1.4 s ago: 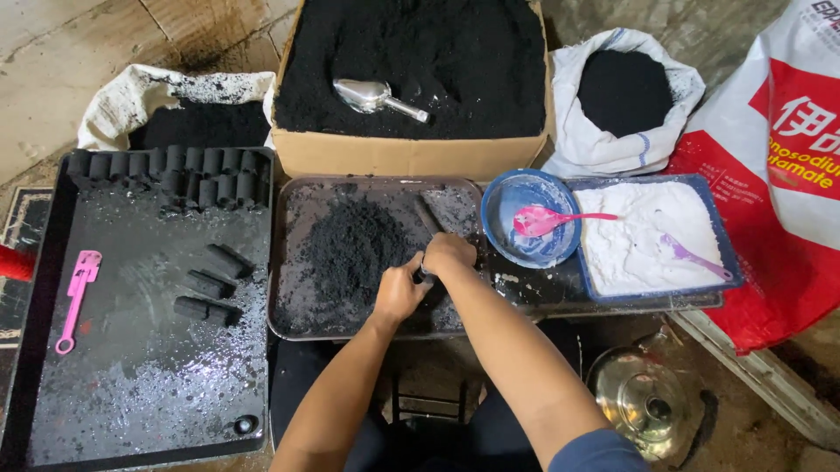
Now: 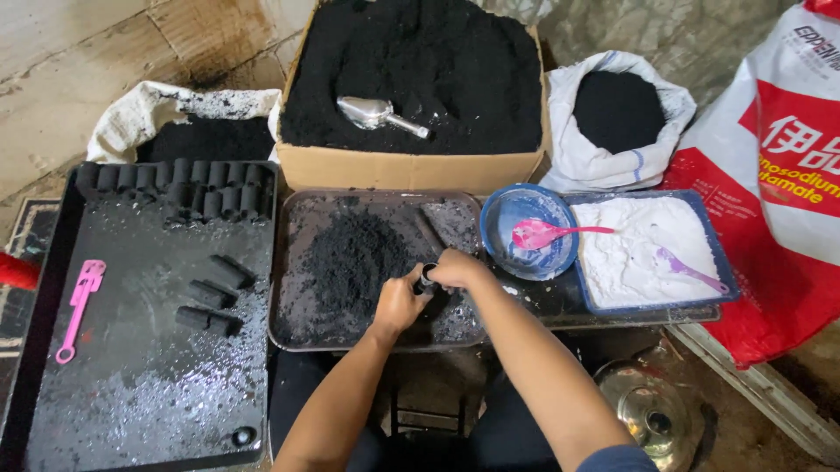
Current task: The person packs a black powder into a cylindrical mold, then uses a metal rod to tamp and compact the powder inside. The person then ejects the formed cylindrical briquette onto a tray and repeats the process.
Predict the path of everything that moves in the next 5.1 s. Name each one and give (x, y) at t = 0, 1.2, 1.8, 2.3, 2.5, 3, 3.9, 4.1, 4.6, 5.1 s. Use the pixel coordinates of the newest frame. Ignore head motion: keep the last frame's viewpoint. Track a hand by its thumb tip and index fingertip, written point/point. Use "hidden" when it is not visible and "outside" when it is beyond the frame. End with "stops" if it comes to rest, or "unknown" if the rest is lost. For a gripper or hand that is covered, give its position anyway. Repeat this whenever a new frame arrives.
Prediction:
left hand: (427, 295)/(418, 270) (382, 311)/(333, 278) (393, 315)/(393, 282) (373, 288)/(387, 271) (392, 275)/(407, 261) (426, 267)/(445, 262) (433, 262)/(431, 269) (430, 263)/(430, 270) (427, 265)/(435, 269) (429, 264)/(438, 266)

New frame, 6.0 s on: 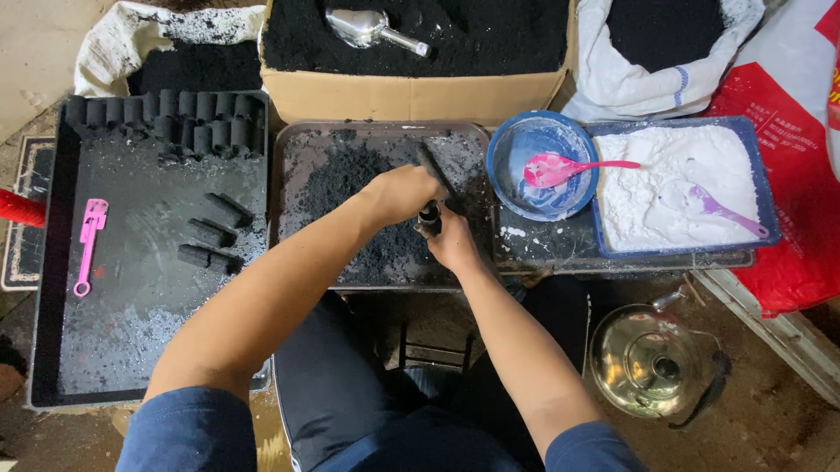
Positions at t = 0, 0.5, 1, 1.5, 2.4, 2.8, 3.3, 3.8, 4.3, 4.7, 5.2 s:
left hand: (424, 196)/(426, 203) (421, 204)/(432, 204) (422, 212)/(433, 205) (403, 262)/(412, 233) (397, 199)/(413, 203) (413, 200)/(423, 205) (425, 204)/(428, 207) (425, 201)/(428, 205) (417, 197)/(426, 204) (424, 216)/(429, 208) (389, 230)/(403, 198)

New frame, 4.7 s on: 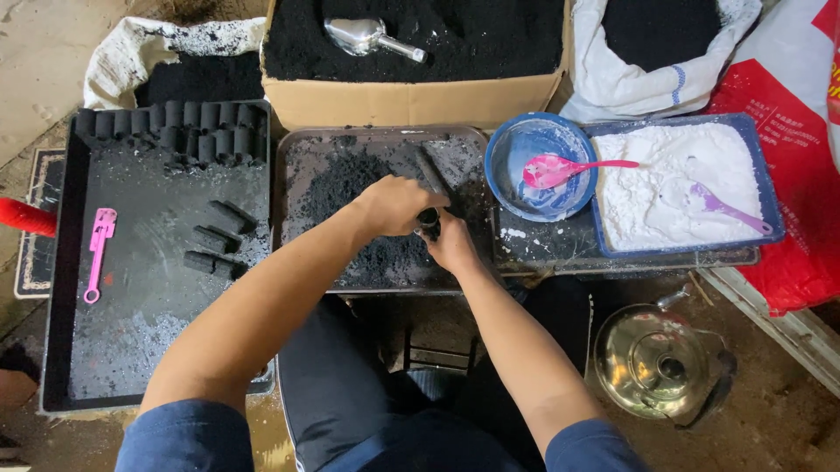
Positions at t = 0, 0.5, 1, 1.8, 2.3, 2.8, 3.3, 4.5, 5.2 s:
left hand: (421, 219)/(425, 211) (387, 234)/(401, 202) (394, 259)/(404, 239) (374, 237)/(385, 233) (418, 203)/(418, 206) (413, 201)/(412, 209) (418, 201)/(428, 205) (412, 205)/(416, 212) (421, 206)/(425, 211)

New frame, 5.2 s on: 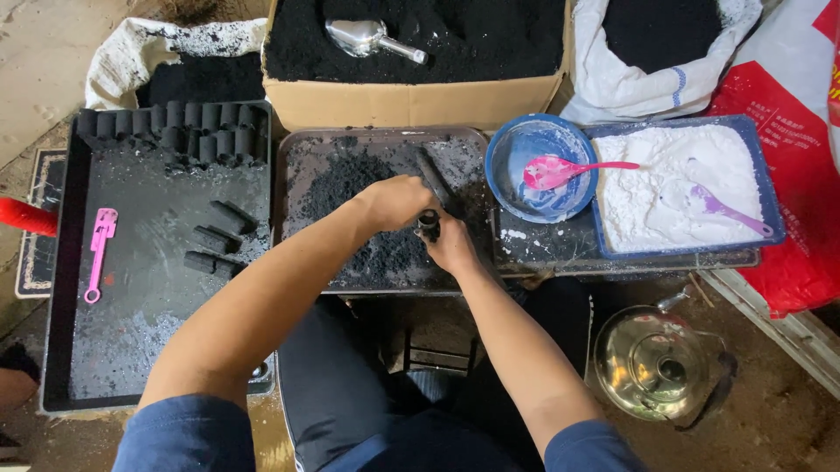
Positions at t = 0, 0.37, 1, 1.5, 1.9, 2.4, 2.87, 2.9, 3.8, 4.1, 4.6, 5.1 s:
left hand: (421, 206)/(425, 212) (426, 209)/(431, 212) (416, 210)/(447, 207) (383, 252)/(402, 219) (384, 270)/(399, 254) (423, 233)/(420, 207) stops
right hand: (423, 229)/(431, 220) (426, 227)/(433, 225) (428, 234)/(434, 220) (421, 233)/(429, 211) (420, 236)/(426, 213) (432, 240)/(427, 220) (444, 223)/(440, 205) (444, 218)/(440, 203) (417, 212)/(429, 202) (412, 212)/(424, 206) (428, 219)/(435, 196) (429, 215)/(433, 212)

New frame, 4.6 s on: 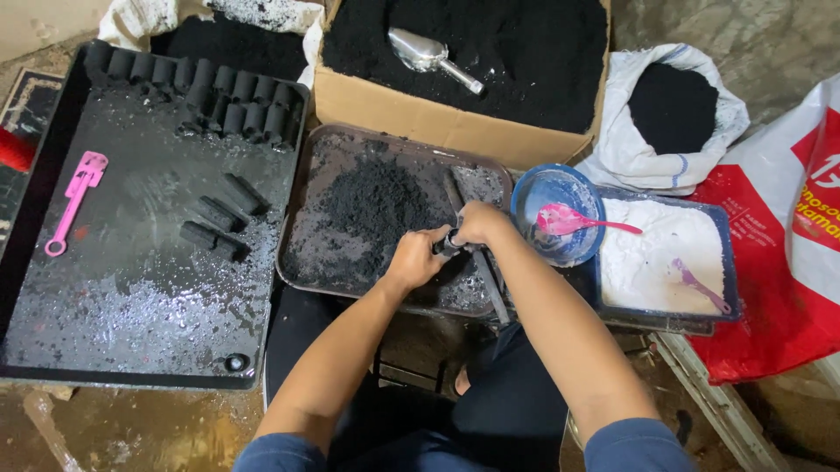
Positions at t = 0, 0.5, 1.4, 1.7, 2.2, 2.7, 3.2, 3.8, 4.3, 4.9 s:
long gray metal rod: (480, 260) (480, 260) (480, 260) (480, 260) (480, 260) (480, 260) (480, 260) (480, 252) (480, 259) (501, 265)
right hand: (455, 240)/(461, 220) (461, 237)/(463, 235) (462, 238)/(468, 228) (466, 240)/(467, 236) (461, 242)/(469, 231) (458, 233)/(464, 231) (470, 219)/(468, 216) (483, 265)/(490, 253) (480, 287)/(470, 264) (516, 288)/(490, 261)

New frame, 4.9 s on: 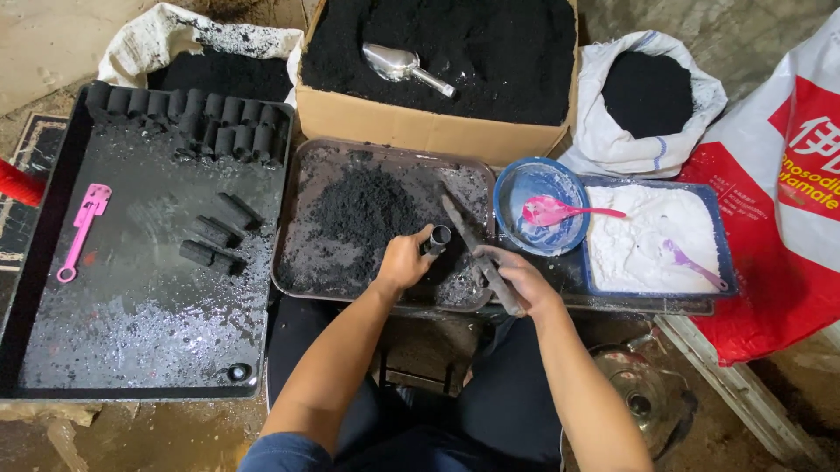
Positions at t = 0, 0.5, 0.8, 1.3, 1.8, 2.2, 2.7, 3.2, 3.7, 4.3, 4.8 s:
long gray metal rod: (480, 256) (493, 198) (489, 169) (539, 157) (551, 182) (503, 190) (488, 176) (480, 169) (472, 172) (475, 169) (480, 170)
left hand: (432, 257)/(429, 229) (432, 259)/(429, 232) (436, 253)/(431, 227) (435, 256)/(433, 227) (432, 256)/(432, 226) (430, 258)/(430, 227) (431, 255)/(429, 228) (431, 252)/(428, 225) (432, 251)/(430, 224) (451, 242)/(443, 219) (454, 233)/(448, 234)
right hand: (497, 277)/(471, 254) (483, 204)/(485, 206) (483, 157)/(479, 166) (542, 134)/(535, 149) (557, 144)/(543, 185) (504, 154)/(491, 197) (487, 138)/(474, 182) (473, 135)/(465, 177) (459, 144)/(463, 192) stops

